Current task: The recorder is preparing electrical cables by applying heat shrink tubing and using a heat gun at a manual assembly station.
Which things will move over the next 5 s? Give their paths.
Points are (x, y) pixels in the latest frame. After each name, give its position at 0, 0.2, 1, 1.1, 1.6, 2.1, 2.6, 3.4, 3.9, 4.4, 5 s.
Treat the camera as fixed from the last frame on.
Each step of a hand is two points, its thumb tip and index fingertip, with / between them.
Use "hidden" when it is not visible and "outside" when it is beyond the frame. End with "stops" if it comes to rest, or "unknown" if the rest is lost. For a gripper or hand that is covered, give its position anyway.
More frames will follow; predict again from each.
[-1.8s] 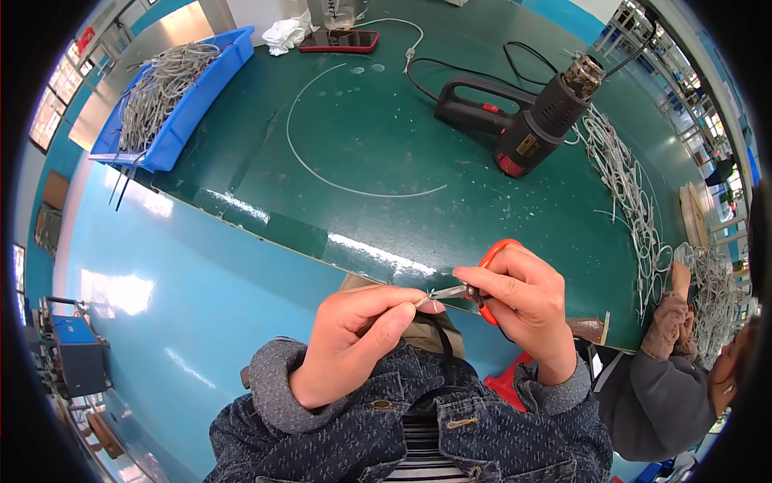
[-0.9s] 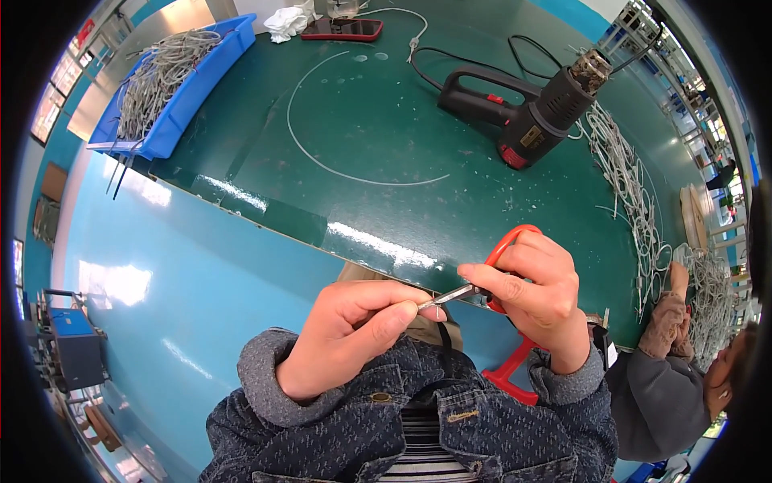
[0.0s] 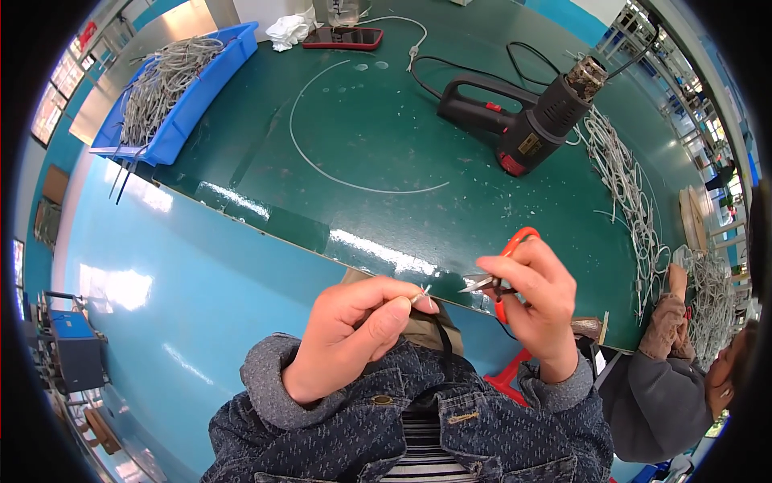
red-handled scissors: (499, 283) (479, 287) (522, 249) (529, 255) stops
grey cable: (417, 297) (405, 286) (406, 280) (406, 281) (420, 299) (420, 307) (400, 340) (401, 340) (399, 315) (366, 292) (311, 265)
long clear heat shrink tube: (303, 157) (303, 157) (303, 157) (303, 157) (303, 157) (303, 157) (303, 157) (303, 157) (303, 157) (303, 157) (306, 110)
left hand: (405, 304)/(423, 308) (397, 294)/(418, 295) (401, 286)/(404, 283) (401, 290)/(406, 285) (411, 307)/(407, 298) (414, 312)/(406, 305) (404, 295)/(393, 274) (408, 297)/(406, 283) (402, 274)/(408, 260) (364, 245)/(374, 252) (407, 230)/(410, 223)
right hand: (503, 283)/(484, 259) (478, 291)/(462, 266) (531, 261)/(530, 235) (507, 268)/(512, 239) (424, 299)/(431, 293) (429, 285)/(441, 313) (404, 306)/(398, 301) (402, 306)/(401, 302) (401, 292)/(402, 282) (430, 205)/(438, 186) (421, 230)/(430, 223)

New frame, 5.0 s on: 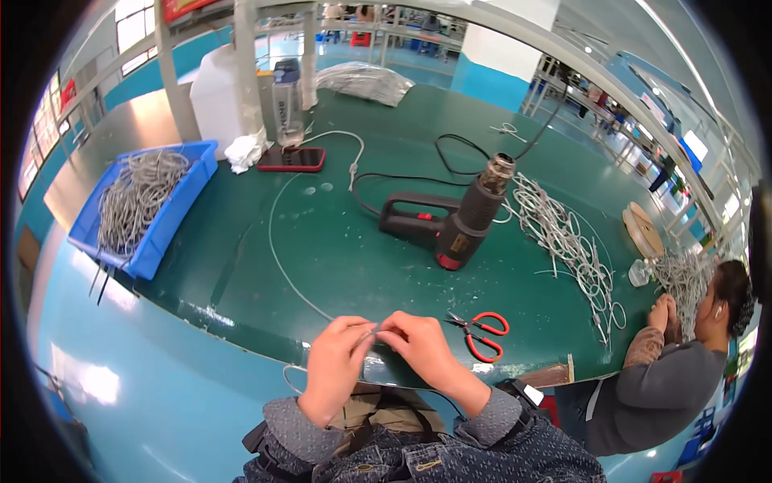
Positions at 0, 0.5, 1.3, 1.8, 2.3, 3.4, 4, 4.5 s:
red-handled scissors: (479, 332) (479, 332) (430, 363) (402, 357) (405, 358) (405, 357) (401, 354) (399, 354)
grey cable: (293, 374) (296, 377) (354, 392) (359, 391) (360, 392) stops
long clear heat shrink tube: (271, 248) (277, 262) (299, 256) (302, 260) (304, 257) (303, 254) stops
left hand: (368, 336)/(369, 330) (390, 353)/(388, 344) (373, 330)/(377, 327) stops
right hand: (380, 334)/(387, 327) (397, 335)/(397, 322) (424, 364)/(421, 340) (392, 363)/(396, 340) (392, 365)/(395, 341) (395, 362)/(398, 340) stops

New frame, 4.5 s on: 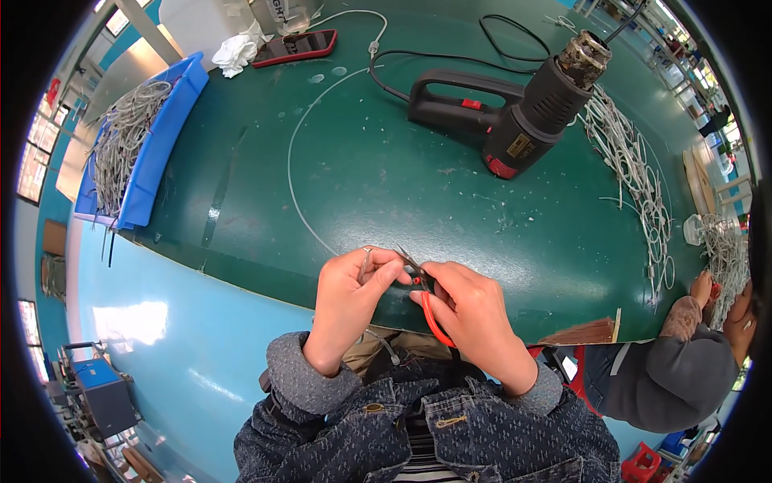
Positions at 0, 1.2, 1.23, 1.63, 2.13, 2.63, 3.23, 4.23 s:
red-handled scissors: (427, 296) (544, 244) stops
grey cable: (381, 342) (342, 365) (340, 364) (351, 370) (369, 330) (392, 329) (391, 315) (369, 293)
long clear heat shrink tube: (289, 163) (274, 182) stops
left hand: (396, 261)/(402, 262) (335, 279)/(361, 279) (333, 278)/(365, 281) (350, 301)/(375, 306) (365, 327)/(404, 322) (377, 337)/(416, 345) (380, 325)/(406, 329) (361, 302)/(369, 307)
right hand: (419, 296)/(427, 269) (432, 295)/(432, 284) (431, 295)/(430, 283) (448, 290)/(447, 287) (435, 307)/(427, 301) (421, 305)/(415, 304) (440, 286)/(435, 285) (413, 295)/(414, 287)

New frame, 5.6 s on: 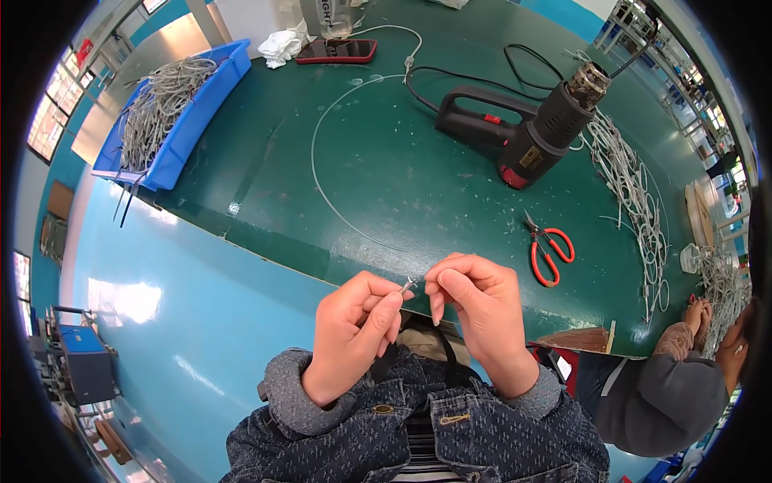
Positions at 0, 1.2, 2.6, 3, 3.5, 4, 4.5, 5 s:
grey cable: (405, 287) (416, 288) (408, 294) (410, 295) (417, 301) (410, 299) (406, 296) (408, 289)
left hand: (395, 295)/(401, 299) (404, 296)/(407, 298) (405, 305)/(403, 297) (407, 307)/(407, 300) (414, 313)/(411, 304) (408, 312)/(404, 302) (402, 307)/(399, 303) (403, 301)/(402, 298)
right hand: (440, 276)/(431, 279) (430, 278)/(428, 280) (420, 289)/(432, 284) (427, 288)/(438, 284) (427, 295)/(439, 293) (430, 292)/(434, 288) (490, 266)/(495, 256) (479, 253)/(479, 246)

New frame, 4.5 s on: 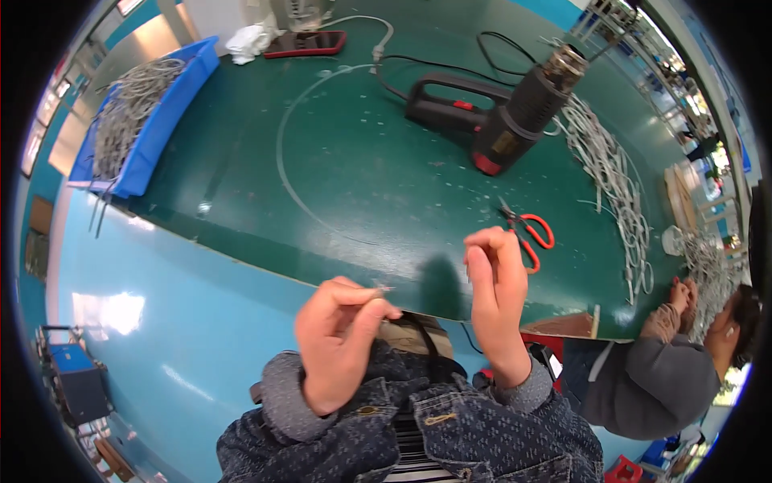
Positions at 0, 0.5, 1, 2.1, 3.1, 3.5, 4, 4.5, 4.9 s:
grey cable: (379, 292) (381, 284) (390, 288) (399, 304) (401, 283) (440, 254) (466, 289) (464, 302) (455, 305)
left hand: (375, 303)/(371, 300) (376, 297)/(375, 294) (386, 304)/(386, 292) (392, 315)/(389, 302) (393, 298)/(391, 289) (434, 274)/(436, 252) (490, 254)/(486, 222) (479, 249)/(480, 238) (477, 249)/(467, 245)
right hand: (466, 256)/(471, 245) (454, 242)/(455, 235) (427, 290)/(422, 285) (418, 298)/(414, 297) (438, 282)/(433, 266) (419, 276)/(410, 274) (456, 257)/(451, 257) (454, 271)/(440, 259) (447, 272)/(433, 263)

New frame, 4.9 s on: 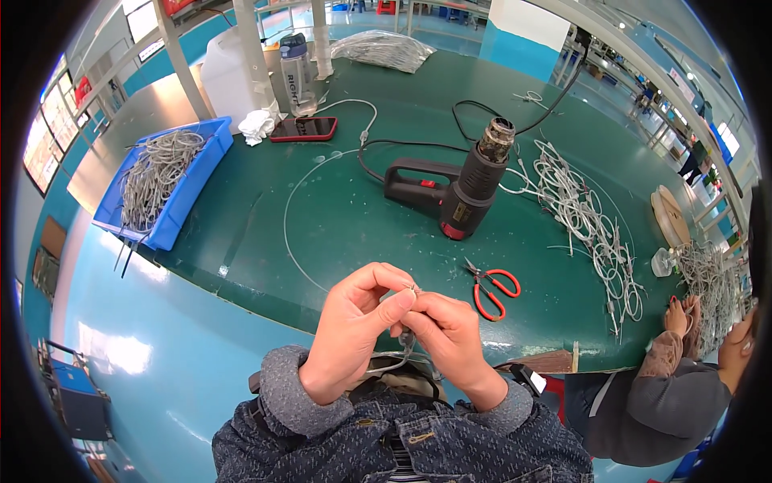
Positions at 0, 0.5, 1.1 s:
grey cable: (405, 338) (427, 314) (413, 202)
left hand: (411, 296)/(408, 294) (434, 282)/(436, 277) (436, 132)/(444, 126)
right hand: (402, 316)/(393, 310) (431, 287)/(421, 283) (454, 270)/(449, 242)

